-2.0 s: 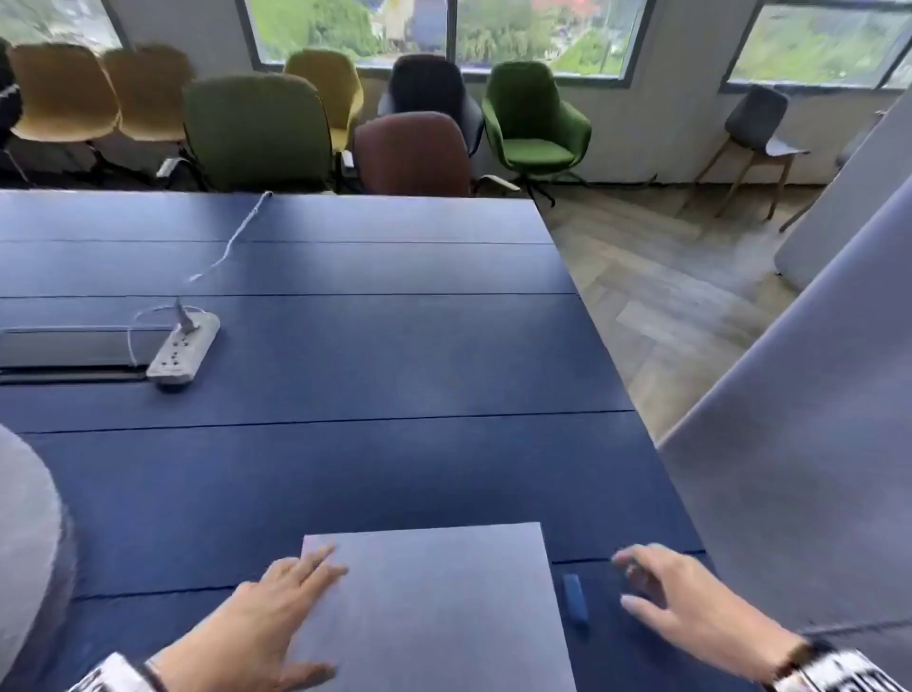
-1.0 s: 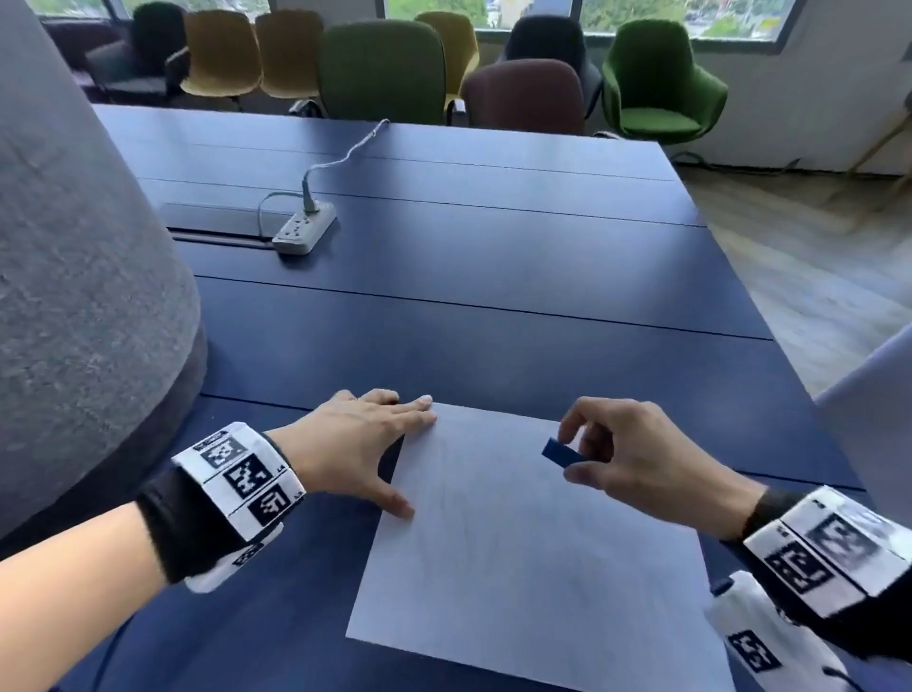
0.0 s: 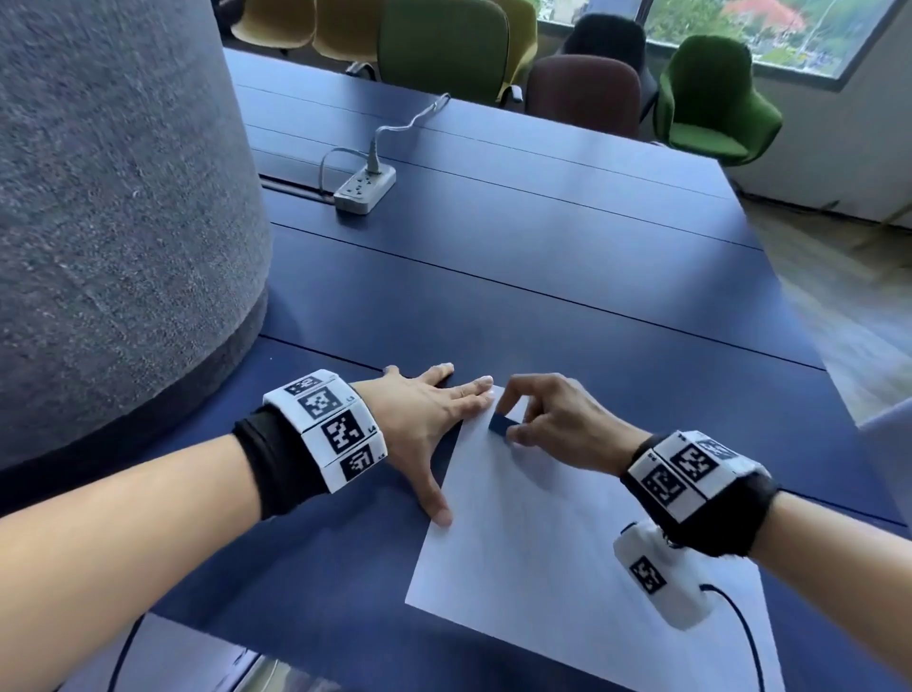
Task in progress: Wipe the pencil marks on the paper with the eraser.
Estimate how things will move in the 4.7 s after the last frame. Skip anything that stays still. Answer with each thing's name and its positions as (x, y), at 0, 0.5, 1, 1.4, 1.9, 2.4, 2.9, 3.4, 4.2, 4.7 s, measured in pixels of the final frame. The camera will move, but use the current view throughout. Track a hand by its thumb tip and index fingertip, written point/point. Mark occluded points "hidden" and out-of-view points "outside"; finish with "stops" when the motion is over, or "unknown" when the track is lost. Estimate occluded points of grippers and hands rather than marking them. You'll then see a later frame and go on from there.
small blue eraser: (502, 425) (494, 451) (489, 453) (482, 483) (479, 506) (493, 450) (504, 419) (494, 449) (502, 435) (481, 500)
right hand: (511, 434)/(499, 419) (503, 452)/(492, 438) (500, 459)/(488, 446) (496, 486)/(480, 477) (489, 502)/(472, 493) (507, 449)/(493, 434) (514, 426)/(502, 413) (505, 451)/(492, 444) (512, 436)/(501, 429) (485, 493)/(479, 490)

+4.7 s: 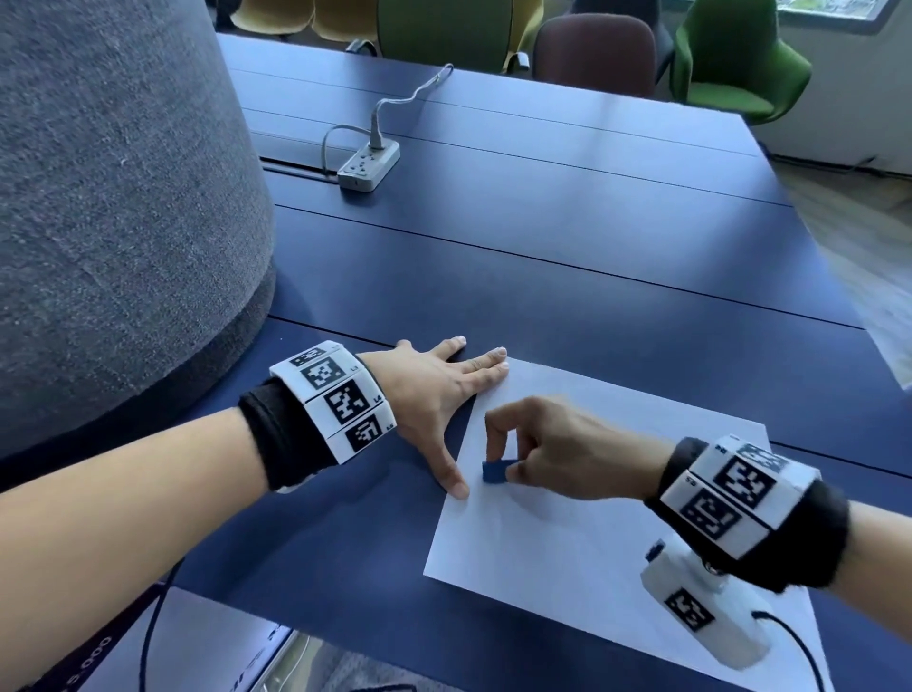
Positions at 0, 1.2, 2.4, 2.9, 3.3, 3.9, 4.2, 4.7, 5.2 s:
small blue eraser: (497, 471) (501, 463) (515, 546) (514, 421) (510, 472) (517, 411) (527, 389) (528, 433) (541, 407)
left hand: (462, 500)/(504, 366) (447, 535)/(494, 383) (448, 537)/(505, 383) (453, 534)/(499, 377) (453, 535)/(499, 377) (451, 537)/(500, 379) (451, 537)/(502, 378) (452, 537)/(501, 378) (451, 536)/(510, 381)
right hand: (502, 464)/(495, 461) (513, 460)/(493, 453) (530, 538)/(502, 541) (530, 424)/(507, 415) (525, 467)/(501, 462) (530, 415)/(512, 407) (536, 391)/(519, 383) (539, 430)/(519, 426) (554, 407)/(531, 398)

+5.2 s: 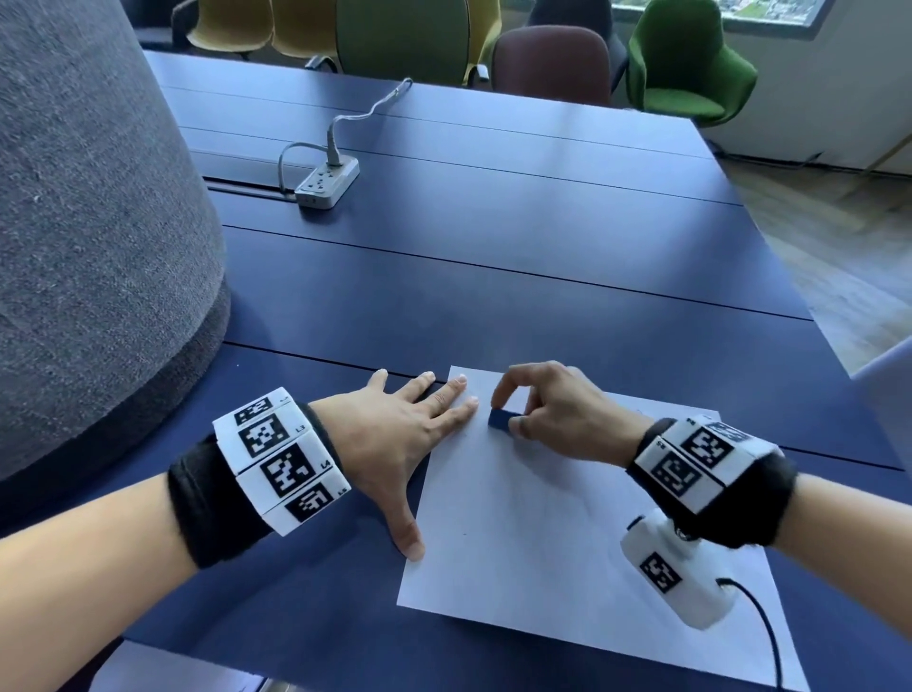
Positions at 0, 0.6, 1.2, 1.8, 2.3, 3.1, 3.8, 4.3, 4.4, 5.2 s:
small blue eraser: (503, 419) (496, 440) (493, 481) (488, 476) (480, 521) (489, 428) (498, 432) (505, 438) (496, 488) (503, 468)
right hand: (516, 418)/(493, 410) (506, 437)/(484, 431) (504, 476)/(485, 473) (502, 473)/(481, 467) (492, 508)/(460, 513) (491, 430)/(476, 426) (510, 429)/(484, 422) (519, 439)/(495, 428) (507, 488)/(481, 481) (512, 465)/(490, 450)

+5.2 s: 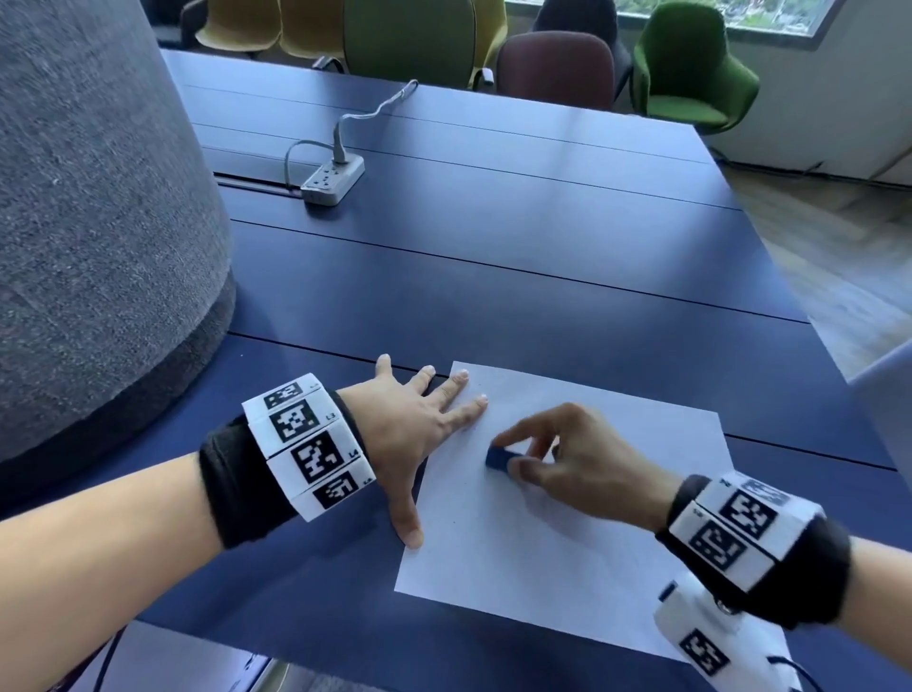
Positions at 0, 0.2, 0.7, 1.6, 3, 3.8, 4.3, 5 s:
small blue eraser: (502, 459) (495, 491) (511, 431) (495, 452) (500, 506) (507, 420) (506, 426) (512, 418)
left hand: (413, 547)/(482, 391) (414, 544)/(483, 391) (454, 559)/(489, 391) (450, 562)/(487, 394) stops
right hand: (511, 456)/(490, 442) (503, 491)/(481, 474) (518, 433)/(499, 411) (506, 454)/(485, 442) (510, 501)/(483, 488) (514, 423)/(498, 412) (517, 428)/(498, 420) (521, 419)/(503, 411)

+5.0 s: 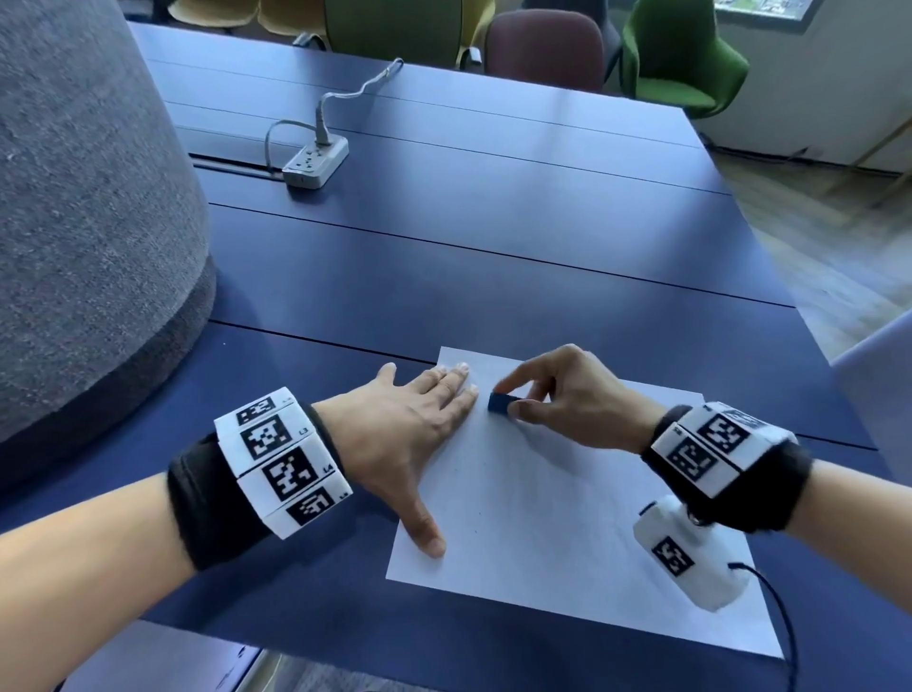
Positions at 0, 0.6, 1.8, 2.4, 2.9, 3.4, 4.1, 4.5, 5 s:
small blue eraser: (502, 404) (491, 436) (494, 479) (496, 469) (503, 391) (501, 427) (502, 392) (506, 436) (516, 481)
left hand: (437, 551)/(474, 381) (438, 549)/(473, 380) (438, 550)/(481, 383) (437, 551)/(482, 384) (437, 549)/(482, 384) (436, 554)/(480, 384) (437, 552)/(474, 380) (437, 550)/(484, 384) (436, 551)/(494, 391)
right hand: (511, 405)/(492, 397) (504, 433)/(482, 424) (506, 482)/(480, 468) (509, 472)/(485, 462) (510, 394)/(494, 385) (511, 426)/(493, 421) (510, 393)/(492, 382) (516, 438)/(496, 430) (526, 479)/(506, 471)

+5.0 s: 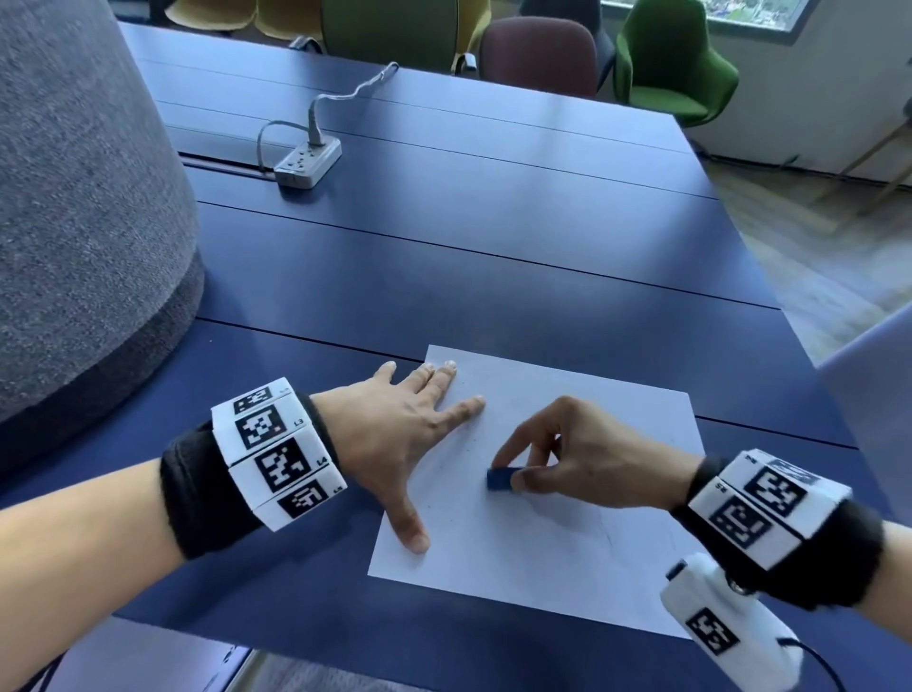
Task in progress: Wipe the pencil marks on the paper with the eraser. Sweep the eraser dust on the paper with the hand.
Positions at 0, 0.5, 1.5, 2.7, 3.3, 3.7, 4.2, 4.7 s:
small blue eraser: (502, 478) (509, 460) (493, 502) (589, 547) (604, 599) (603, 604) stops
left hand: (420, 548)/(482, 389) (421, 548)/(483, 388) (421, 547)/(475, 383) (422, 547)/(468, 382) (555, 633)/(526, 474) (455, 559)/(407, 434) (450, 542)/(397, 423) (540, 528)/(520, 428)
right hand: (511, 476)/(492, 467) (516, 461)/(498, 450) (500, 502)/(481, 492) (588, 550)/(591, 554) (598, 626)/(597, 600) (598, 630)/(602, 609) (602, 643)/(607, 618) (605, 654)/(611, 608)

